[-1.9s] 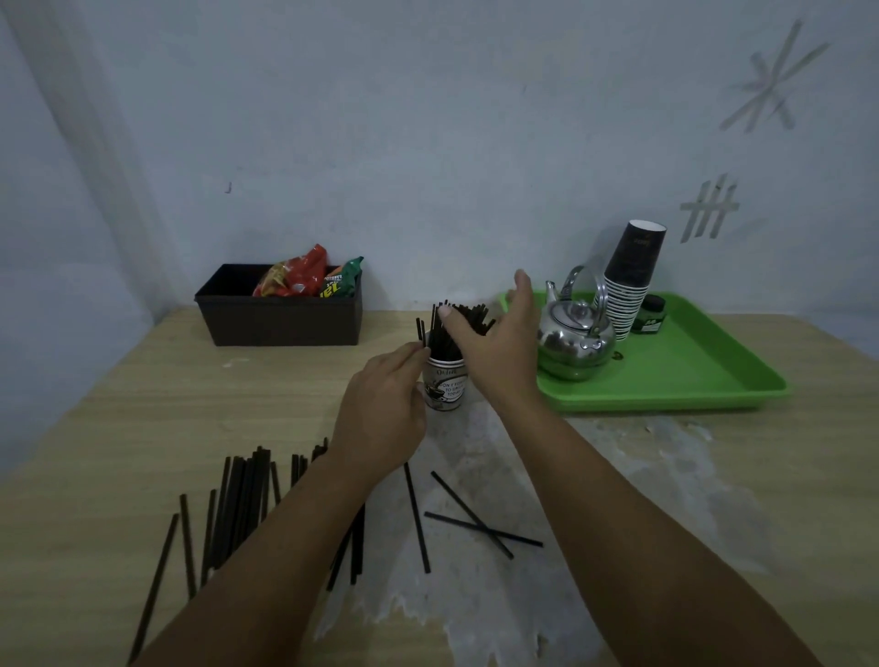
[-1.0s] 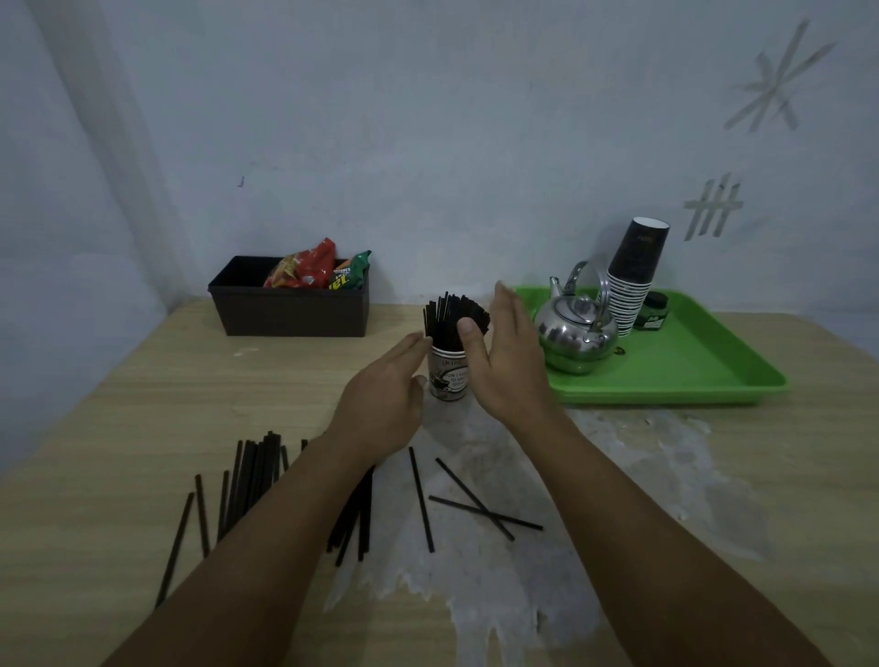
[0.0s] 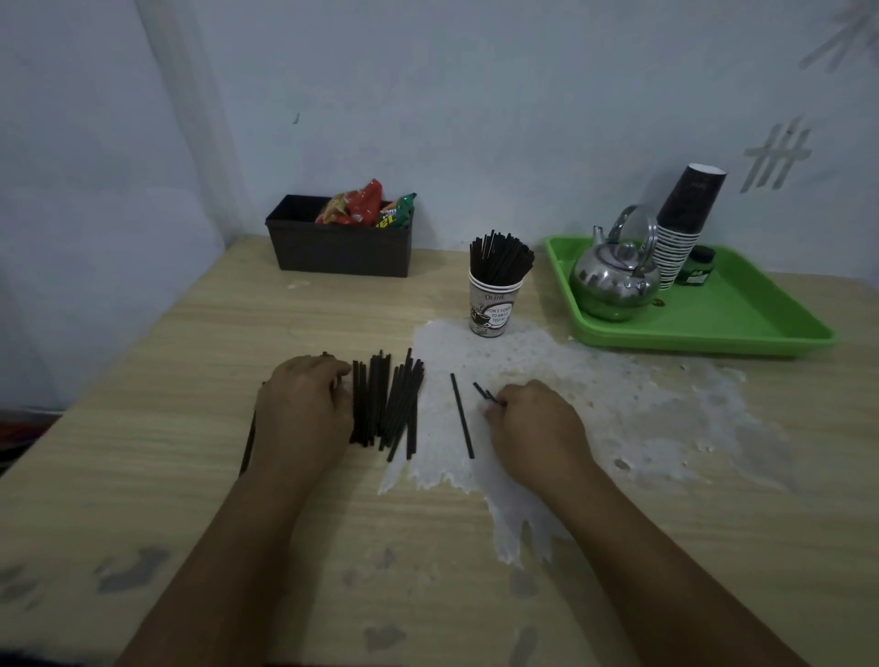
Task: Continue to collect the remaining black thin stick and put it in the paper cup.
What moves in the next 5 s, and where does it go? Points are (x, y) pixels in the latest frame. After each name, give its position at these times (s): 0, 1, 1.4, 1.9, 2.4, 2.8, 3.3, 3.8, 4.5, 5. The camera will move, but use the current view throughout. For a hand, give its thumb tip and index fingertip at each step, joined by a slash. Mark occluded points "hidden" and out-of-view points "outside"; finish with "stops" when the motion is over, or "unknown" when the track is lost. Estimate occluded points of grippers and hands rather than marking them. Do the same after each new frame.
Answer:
bunch of black thin sticks: (404, 404) (419, 382) (443, 391) (439, 382) (456, 374) (523, 299) (566, 312) (563, 339) (568, 347) (599, 337)
bunch of black thin sticks: (330, 371) (343, 365) (345, 366) (353, 378) stops
left hand: (336, 388)/(344, 373) (358, 400)/(374, 398) (375, 408)/(392, 394) (373, 406)/(388, 391) (380, 396)/(394, 380) (407, 375)/(417, 356) (461, 360)/(467, 339) (464, 357)/(469, 338) (464, 360)/(466, 339) (477, 357)/(504, 342)
right hand: (484, 396)/(500, 411) (435, 402)/(438, 399) (458, 406)/(468, 405) (467, 413)/(458, 395) (482, 400)/(478, 376) (509, 322)/(498, 328) (522, 323)/(519, 321) (519, 333)/(519, 344) (523, 335)/(527, 353) (566, 323)/(552, 356)

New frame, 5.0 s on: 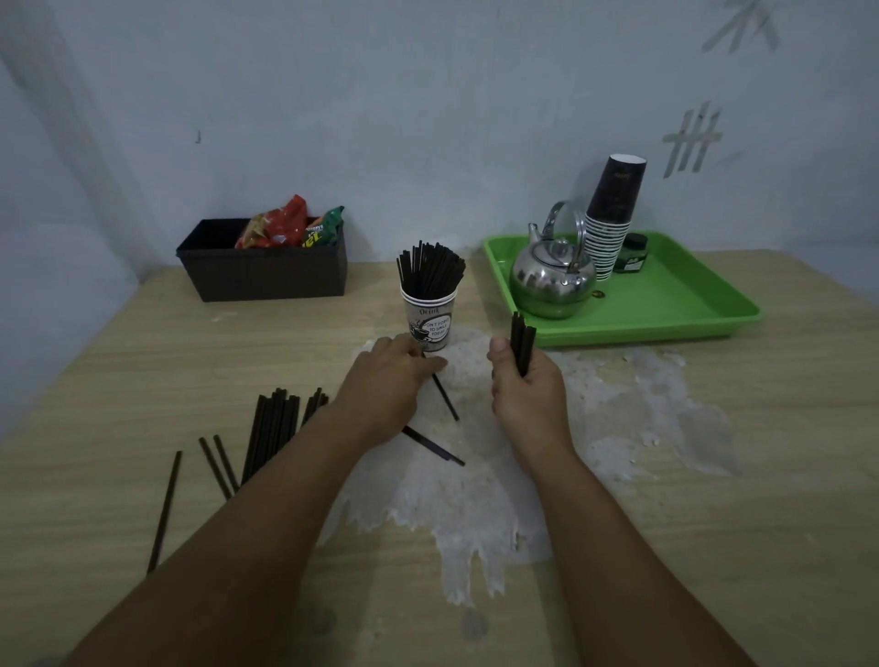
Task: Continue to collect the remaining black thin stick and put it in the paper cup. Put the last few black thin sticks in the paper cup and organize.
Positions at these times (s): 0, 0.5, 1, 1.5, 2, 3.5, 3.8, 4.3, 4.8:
bunch of black thin sticks: (522, 352) (525, 352) (518, 357) (515, 378) (481, 387) (479, 242) (465, 263) (445, 267) hidden
few black thin sticks: (433, 446) (422, 439) (418, 439) (411, 367) (450, 385) hidden hidden hidden hidden
left hand: (416, 375)/(444, 355) (399, 401)/(404, 411) (386, 432)/(382, 437) (394, 386)/(392, 400) (432, 386)/(440, 395) (400, 326)/(415, 287) (400, 326)/(413, 287) (402, 329)/(415, 284) (390, 322)/(390, 287)
right hand: (497, 333)/(491, 367) (504, 332)/(494, 365) (491, 334)/(493, 364) (511, 332)/(493, 352) (457, 340)/(450, 369) (465, 226)/(440, 241) (436, 242)/(455, 248) (466, 226)/(455, 224) (450, 243)/(459, 228)

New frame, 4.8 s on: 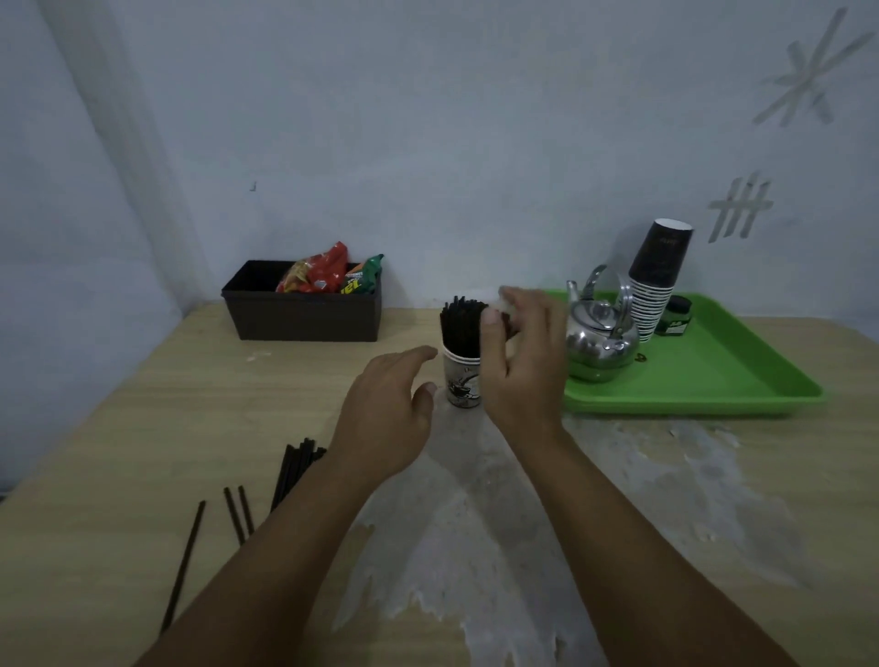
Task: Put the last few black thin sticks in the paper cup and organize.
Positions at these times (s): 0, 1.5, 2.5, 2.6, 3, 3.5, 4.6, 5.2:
bunch of black thin sticks: (297, 468) (344, 455) (353, 419) (346, 399) (336, 424) (363, 423) (432, 307) (451, 322)
left hand: (427, 383)/(430, 346) (363, 477)/(297, 446) (347, 434)/(340, 438) (353, 415)/(344, 414) (359, 408)/(361, 423) (395, 404)/(381, 442) (449, 289)/(456, 305) (455, 327)/(434, 287)
right hand: (497, 310)/(505, 293) (400, 456)/(400, 439) (408, 449)/(408, 435) (408, 447)/(408, 435) (410, 446)/(409, 434) (421, 438)/(417, 429) (486, 395)/(486, 354) (488, 396)/(486, 353)

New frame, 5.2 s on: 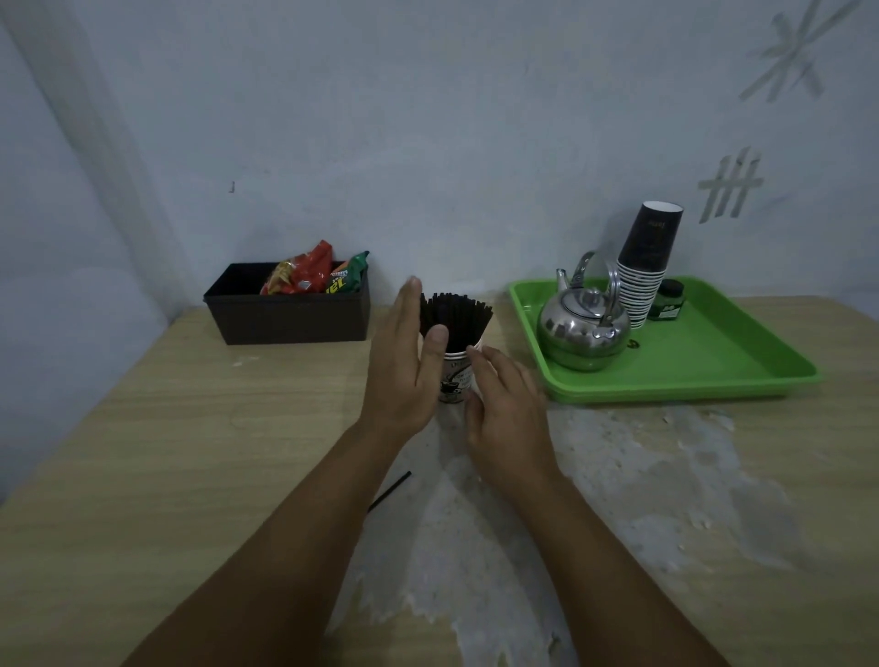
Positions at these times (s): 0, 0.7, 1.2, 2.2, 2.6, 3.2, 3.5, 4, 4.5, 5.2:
small bunch of black thin sticks: hidden (328, 512) (354, 477) (343, 433) (301, 410) (254, 400) (284, 415) (310, 421) (349, 480) (319, 406)
three black thin sticks: hidden hidden hidden (311, 560) (311, 560) (311, 560) (311, 560) (311, 560) (341, 538) (249, 465)
left hand: (437, 324)/(415, 282) (346, 399)/(346, 394) (383, 492)/(336, 496) (331, 449)/(329, 443) (318, 388)/(332, 424) (269, 369)/(289, 400) (305, 382)/(315, 425) (344, 415)/(329, 434) (366, 476)/(350, 476) (338, 394)/(342, 406)
right hand: (476, 392)/(473, 348) (444, 433)/(439, 421) (434, 443)/(431, 433) stops

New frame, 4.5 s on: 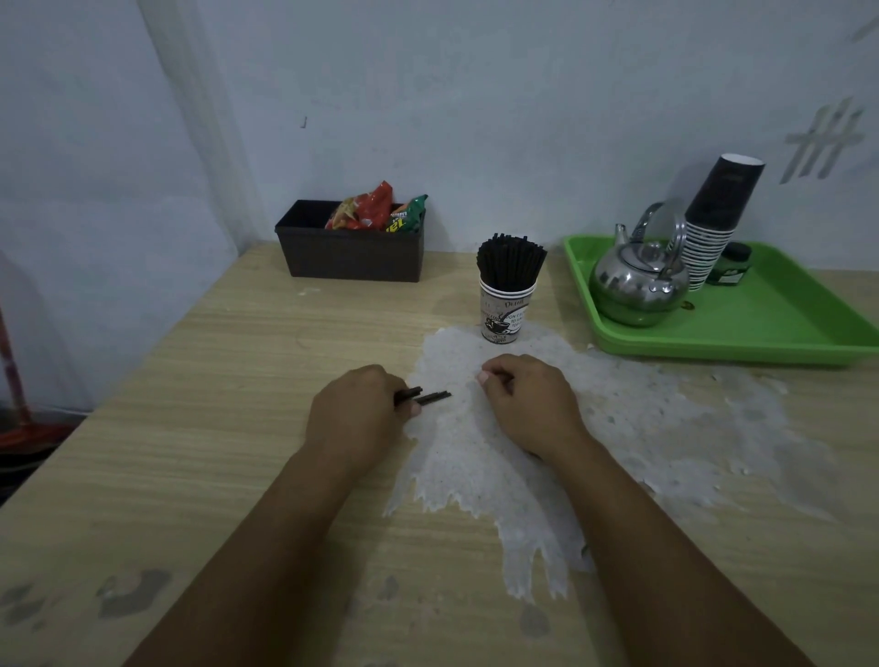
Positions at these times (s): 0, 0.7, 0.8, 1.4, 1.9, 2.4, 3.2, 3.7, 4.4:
printed paper cup: (504, 312) (504, 312) (504, 312) (504, 312) (504, 312) (504, 312) (504, 312) (505, 304) (508, 255)
small bunch of black thin sticks: (407, 396) (389, 321) (375, 323) (382, 328) (439, 229) (477, 235) (505, 252) hidden hidden
three black thin sticks: (431, 399) (401, 287) (383, 286) hidden hidden hidden hidden hidden hidden
left hand: (423, 393)/(407, 393) (407, 311)/(409, 325) (392, 302)/(401, 329) (408, 305)/(414, 332) (438, 190)/(467, 208) (496, 214)/(510, 211) (507, 234)/(496, 206) (457, 310)/(443, 297) (472, 317)/(448, 295)
right hand: (484, 370)/(483, 367) (484, 370)/(483, 367) (485, 369)/(482, 366) (510, 343)/(510, 320) (526, 327)/(526, 288) (528, 328)/(528, 286) (521, 334)/(534, 286) (477, 321)/(516, 290) (484, 269)/(515, 253)

